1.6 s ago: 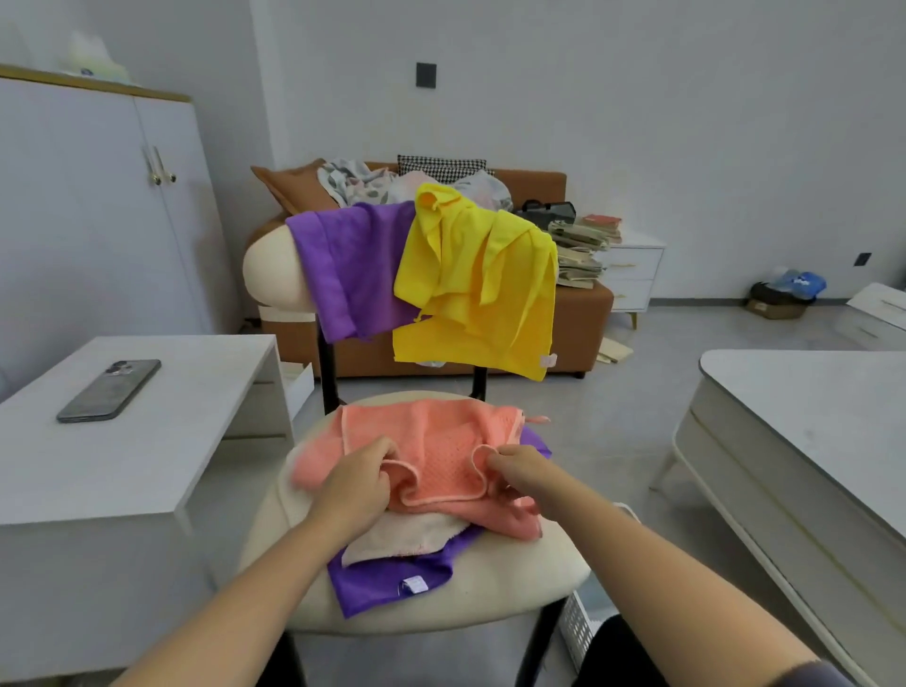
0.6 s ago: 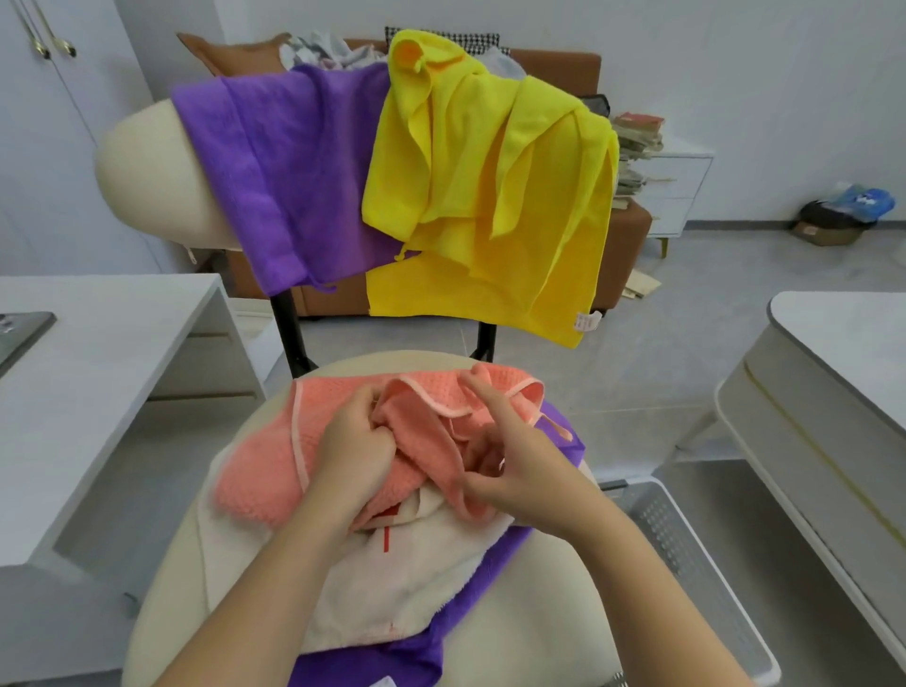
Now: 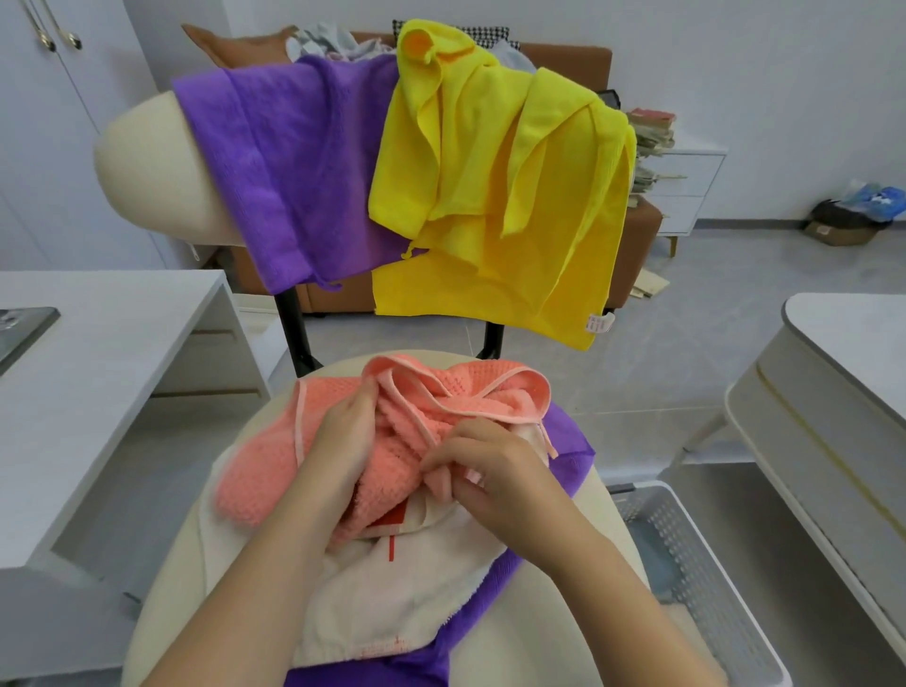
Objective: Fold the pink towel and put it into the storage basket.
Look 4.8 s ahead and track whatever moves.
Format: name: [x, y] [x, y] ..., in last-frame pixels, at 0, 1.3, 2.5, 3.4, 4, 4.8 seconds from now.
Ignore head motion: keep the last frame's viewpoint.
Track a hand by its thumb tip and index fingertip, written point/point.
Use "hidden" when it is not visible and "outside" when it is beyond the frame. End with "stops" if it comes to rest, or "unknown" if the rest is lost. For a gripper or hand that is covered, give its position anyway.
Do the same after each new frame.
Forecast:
pink towel: [399, 432] [411, 467] [403, 395] [514, 330] [663, 471] [446, 529]
left hand: [378, 363]/[401, 391] [403, 375]/[427, 401] [438, 427]/[432, 433] outside/[206, 72] [138, 277]/outside unknown
right hand: [446, 467]/[418, 462] [433, 411]/[423, 412] [461, 367]/[460, 379] unknown

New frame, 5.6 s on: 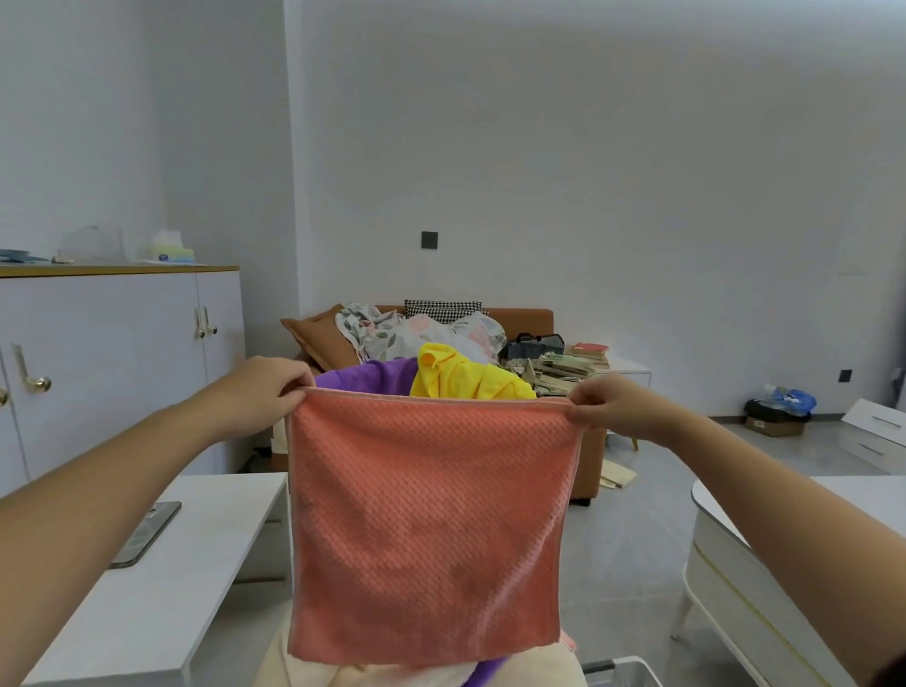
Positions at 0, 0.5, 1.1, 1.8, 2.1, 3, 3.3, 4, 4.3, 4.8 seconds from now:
pink towel: [429, 524] [422, 461] [423, 579] [423, 641] [422, 651] [421, 658] [421, 659] [430, 660] [429, 657] [433, 637]
left hand: [308, 390]/[314, 399] [307, 366]/[316, 382] [330, 456]/[331, 465] [289, 639]/[283, 642] outside [413, 626]/[409, 585] [392, 609]/[377, 581] [321, 602]/[314, 619] [328, 598]/[328, 604] [395, 595]/[410, 564]
right hand: [563, 412]/[564, 421] [549, 378]/[539, 385] [523, 457]/[522, 463] [553, 617]/[560, 632] outside [430, 627]/[428, 588] [457, 609]/[472, 576] [364, 625]/[374, 589] [363, 631]/[376, 592] [436, 565]/[407, 575]

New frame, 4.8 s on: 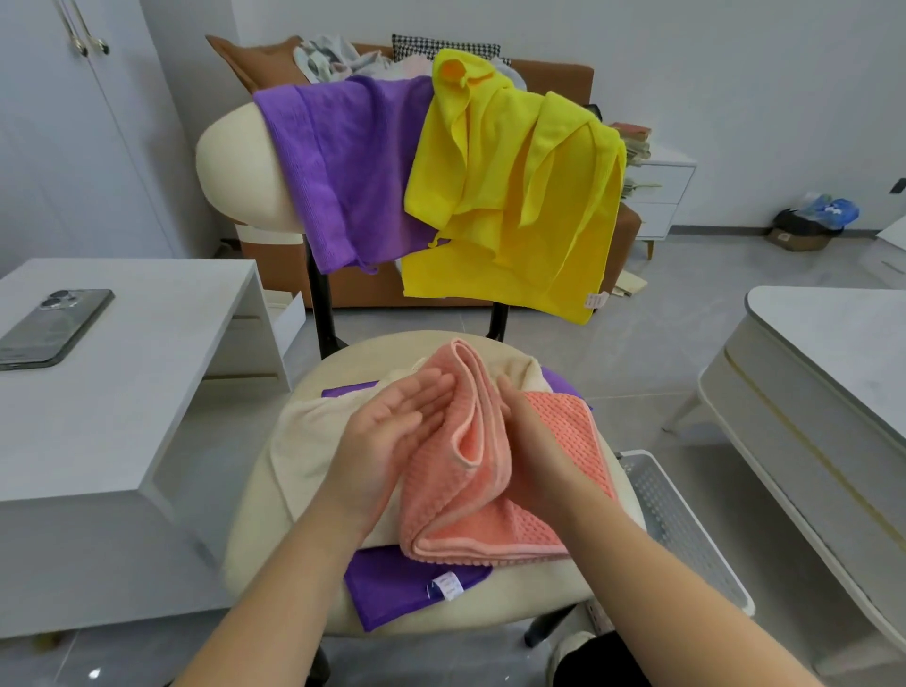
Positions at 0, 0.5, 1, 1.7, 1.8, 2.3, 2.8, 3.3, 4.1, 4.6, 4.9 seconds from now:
pink towel: [474, 467] [492, 481] [494, 482] [499, 479] [501, 480] [487, 489] [482, 486] [478, 458] [475, 462] [495, 457] [546, 462]
left hand: [419, 417]/[439, 380] [452, 416]/[467, 371] [477, 441]/[475, 378] [512, 510]/[482, 400] [500, 505]/[475, 405] [443, 558]/[405, 516] [429, 468]/[412, 476] [436, 430]/[421, 412] [459, 508]/[385, 392] [457, 389]/[439, 374] [521, 431]/[553, 416]
right hand: [477, 382]/[435, 393] [477, 443]/[453, 431] [463, 450]/[440, 441] [480, 427]/[482, 399] [483, 427]/[482, 379] [466, 447]/[453, 411] [467, 447]/[453, 408] [476, 433]/[465, 388] [469, 433]/[475, 387] [495, 423]/[488, 390] [555, 392]/[529, 415]

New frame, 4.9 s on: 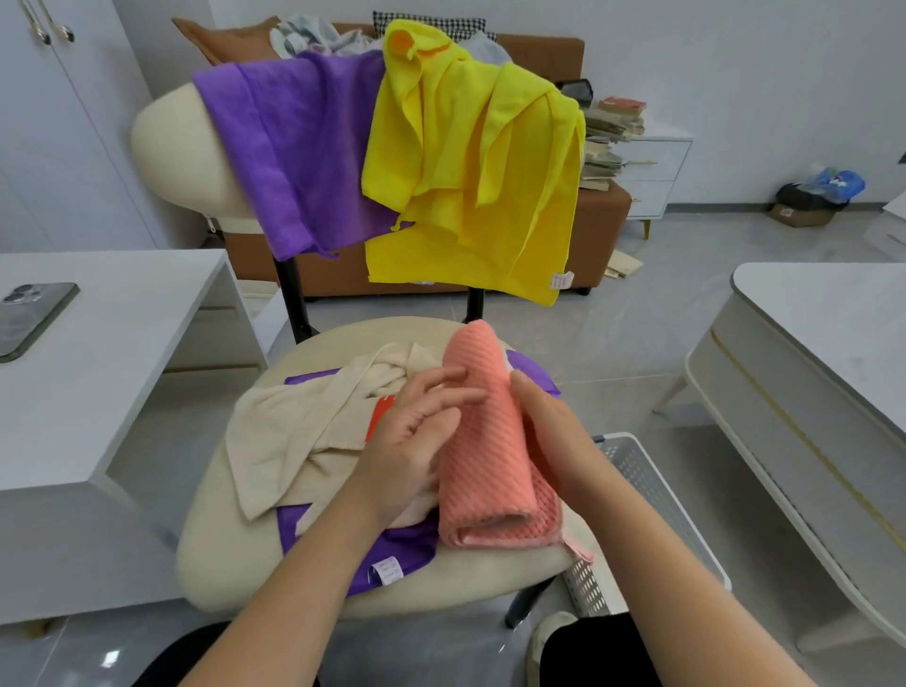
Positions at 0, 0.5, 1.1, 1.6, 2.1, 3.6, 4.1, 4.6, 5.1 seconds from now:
pink towel: [488, 446] [513, 451] [472, 466] [476, 476] [492, 404] [469, 387] [459, 394] [457, 396] [453, 376]
left hand: [461, 416]/[494, 399] [487, 402]/[477, 395] [466, 419]/[432, 366] [426, 410]/[413, 410] [479, 434]/[464, 412] [412, 406]/[419, 385] [393, 400]/[397, 375] [397, 397]/[424, 391] [398, 381]/[389, 362]
right hand: [502, 376]/[473, 399] [520, 440]/[505, 424] [479, 411]/[463, 379] [474, 413]/[463, 397] [521, 358]/[511, 358] [495, 373]/[484, 372] [490, 381]/[480, 378] [487, 387]/[476, 380] [487, 377]/[487, 358]

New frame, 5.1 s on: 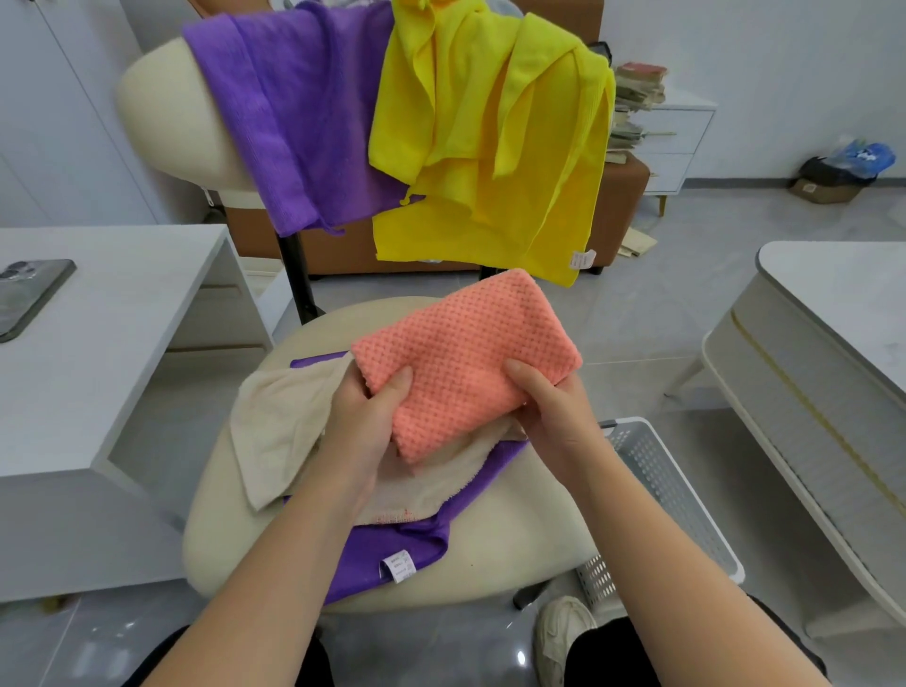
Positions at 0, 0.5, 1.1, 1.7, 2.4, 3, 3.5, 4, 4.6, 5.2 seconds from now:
pink towel: [467, 361] [452, 394] [444, 411] [479, 395] [685, 407] [646, 522] [635, 553] [627, 559] [625, 583] [625, 562]
left hand: [409, 366]/[399, 345] [401, 365]/[389, 338] [406, 403]/[415, 427] [442, 373]/[412, 338] [632, 379]/[607, 371] [616, 488]/[599, 481] [615, 535]/[595, 523] [624, 540]/[617, 522] [615, 543]/[606, 520] [687, 401]/[676, 376]
right hand: [504, 363]/[503, 342] [521, 351]/[503, 345] [501, 365]/[515, 358] [524, 331]/[503, 353] [772, 355]/[748, 362] [705, 500]/[702, 495] [697, 520]/[691, 515] [663, 515]/[645, 488] [639, 520]/[628, 509] [701, 399]/[678, 384]

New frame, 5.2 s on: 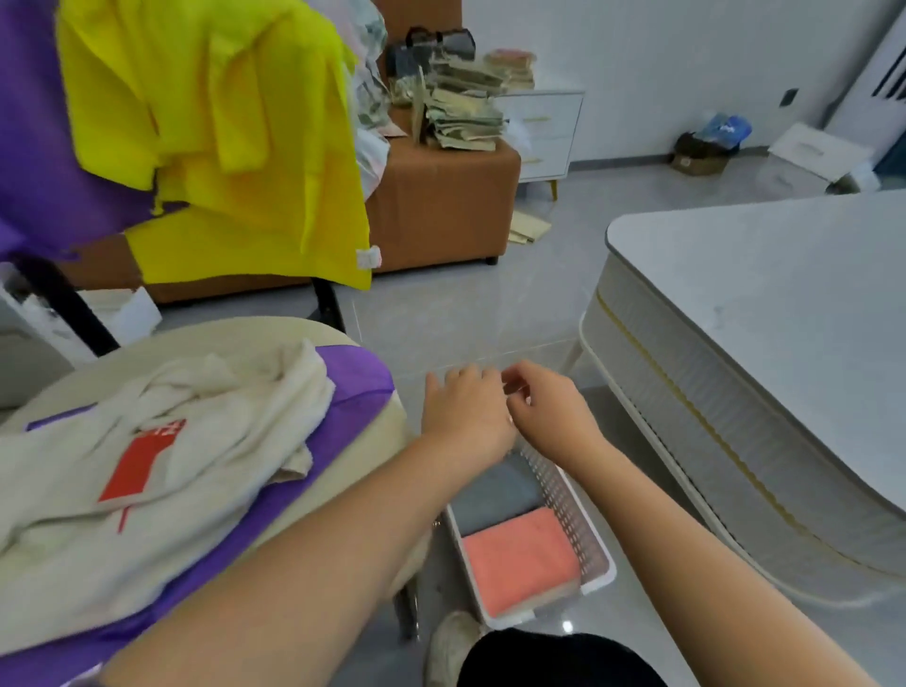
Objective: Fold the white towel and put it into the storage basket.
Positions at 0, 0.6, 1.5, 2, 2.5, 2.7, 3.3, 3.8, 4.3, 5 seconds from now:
white towel with red lettering: [149, 475] [145, 498] [90, 507] outside outside hidden hidden hidden outside [50, 417]
left hand: [496, 398]/[490, 371] [85, 455]/[105, 431] [8, 414]/[23, 435] outside unknown
right hand: [517, 392]/[498, 377] [208, 431]/[190, 416] [135, 332]/[171, 369] outside unknown

